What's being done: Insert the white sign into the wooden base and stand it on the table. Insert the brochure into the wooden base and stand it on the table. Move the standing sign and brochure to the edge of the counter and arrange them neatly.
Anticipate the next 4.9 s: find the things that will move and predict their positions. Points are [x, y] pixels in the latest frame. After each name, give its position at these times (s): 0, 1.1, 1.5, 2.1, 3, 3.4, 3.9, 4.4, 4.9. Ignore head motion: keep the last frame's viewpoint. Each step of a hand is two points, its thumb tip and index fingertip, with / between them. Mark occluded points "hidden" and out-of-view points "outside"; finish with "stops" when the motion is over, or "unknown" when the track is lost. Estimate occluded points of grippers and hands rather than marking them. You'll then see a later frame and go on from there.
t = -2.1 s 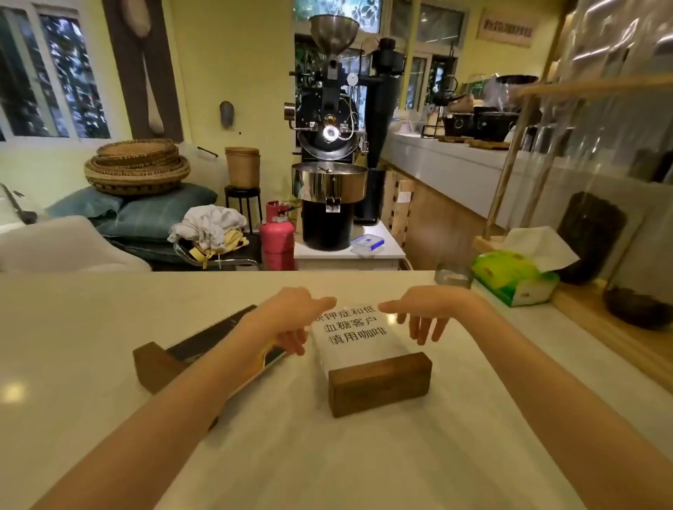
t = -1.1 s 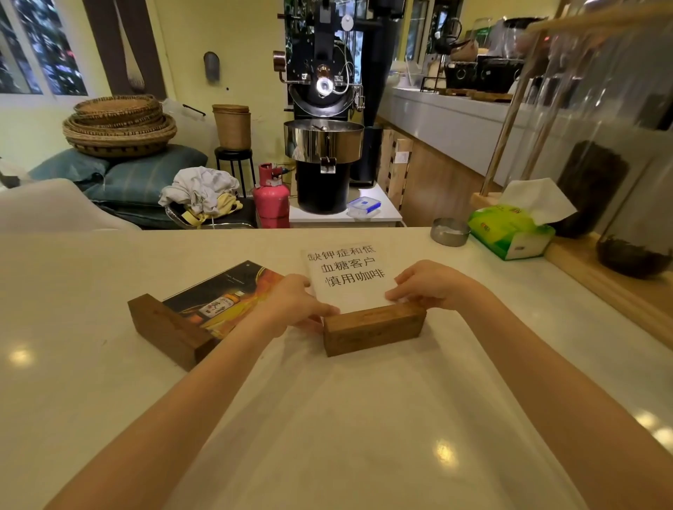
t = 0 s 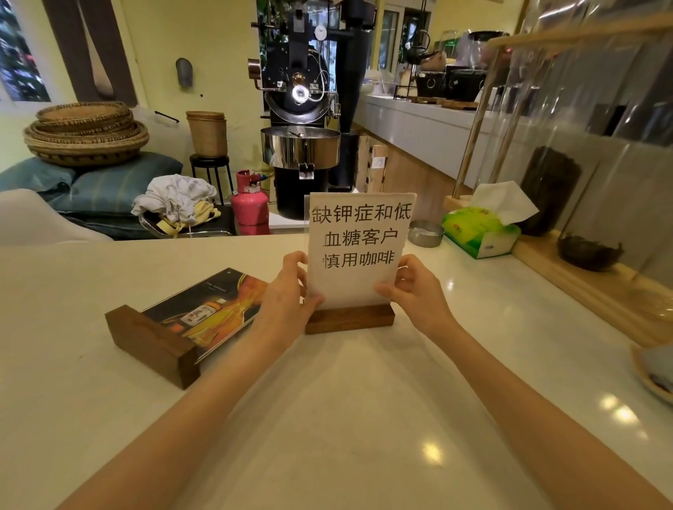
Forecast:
white text sign with wooden base: [356, 263] [358, 262] [358, 262] [358, 262] [358, 262] [358, 262] [359, 263] [379, 266] [465, 271]
orange and black brochure with wooden base: [191, 322] [196, 320] [198, 321] [227, 269] [233, 271] [237, 270] [237, 270] [258, 263] [344, 250]
left hand: [323, 292]/[308, 255] [194, 296]/[187, 284] [181, 307]/[180, 297] [205, 274]/[207, 245] [225, 286]/[210, 253] [235, 285]/[203, 244] [233, 285]/[203, 242] [253, 277]/[227, 237] [338, 264]/[317, 225]
right hand: [376, 282]/[386, 265] [228, 323]/[230, 333] [208, 332]/[223, 330] [243, 294]/[252, 278] [254, 304]/[265, 279] [334, 307]/[335, 300] [376, 286]/[379, 261] [399, 289]/[394, 261] [487, 297]/[484, 270]

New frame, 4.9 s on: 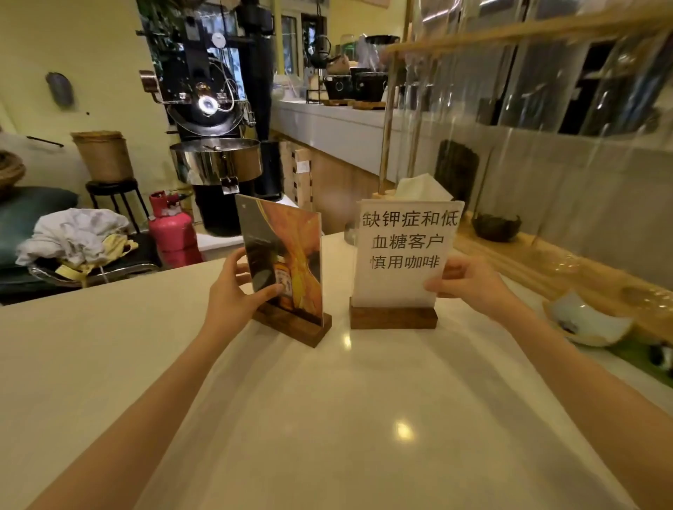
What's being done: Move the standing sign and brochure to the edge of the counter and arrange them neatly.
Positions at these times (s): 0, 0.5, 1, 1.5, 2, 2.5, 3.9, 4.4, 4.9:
white text sign with wooden base: [403, 265] [480, 249] [515, 245] [527, 244] [534, 247] stops
orange and black brochure with wooden base: [285, 268] [381, 240] [425, 226] [447, 221] [464, 216] [467, 216] [475, 208] stops
left hand: [282, 283]/[252, 246] [378, 254]/[351, 222] [421, 236]/[394, 210] [443, 227]/[421, 205] [461, 221]/[442, 203] [466, 221]/[446, 202] [459, 257]/[465, 247] [463, 257]/[466, 249] [486, 260]/[490, 255]
right hand: [426, 286]/[419, 261] [502, 269]/[499, 252] [537, 266]/[539, 253] [548, 265]/[552, 257] [554, 268]/[559, 262] [552, 268]/[558, 257] [493, 173]/[493, 174] [495, 171]/[494, 174] [518, 173]/[527, 179]

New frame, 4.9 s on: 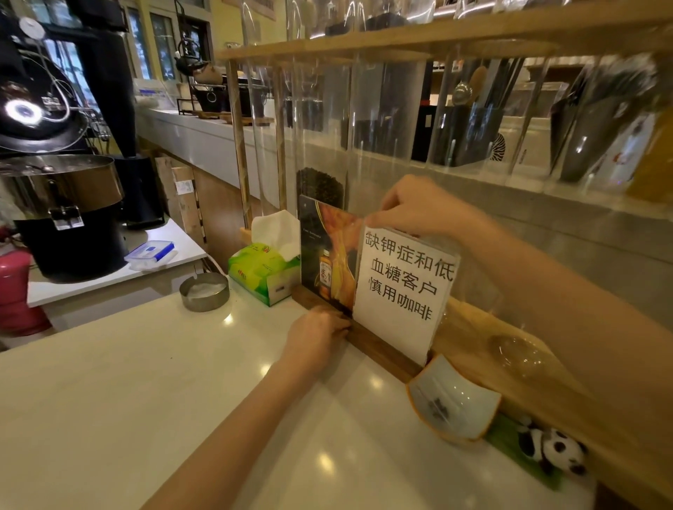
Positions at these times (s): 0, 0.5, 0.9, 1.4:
left hand: [348, 323]/[355, 313] [349, 346]/[358, 336] [353, 331]/[363, 315] [360, 344]/[359, 316]
right hand: [362, 222]/[375, 227] [381, 230]/[385, 232] [380, 230]/[383, 230] [371, 238]/[380, 233]

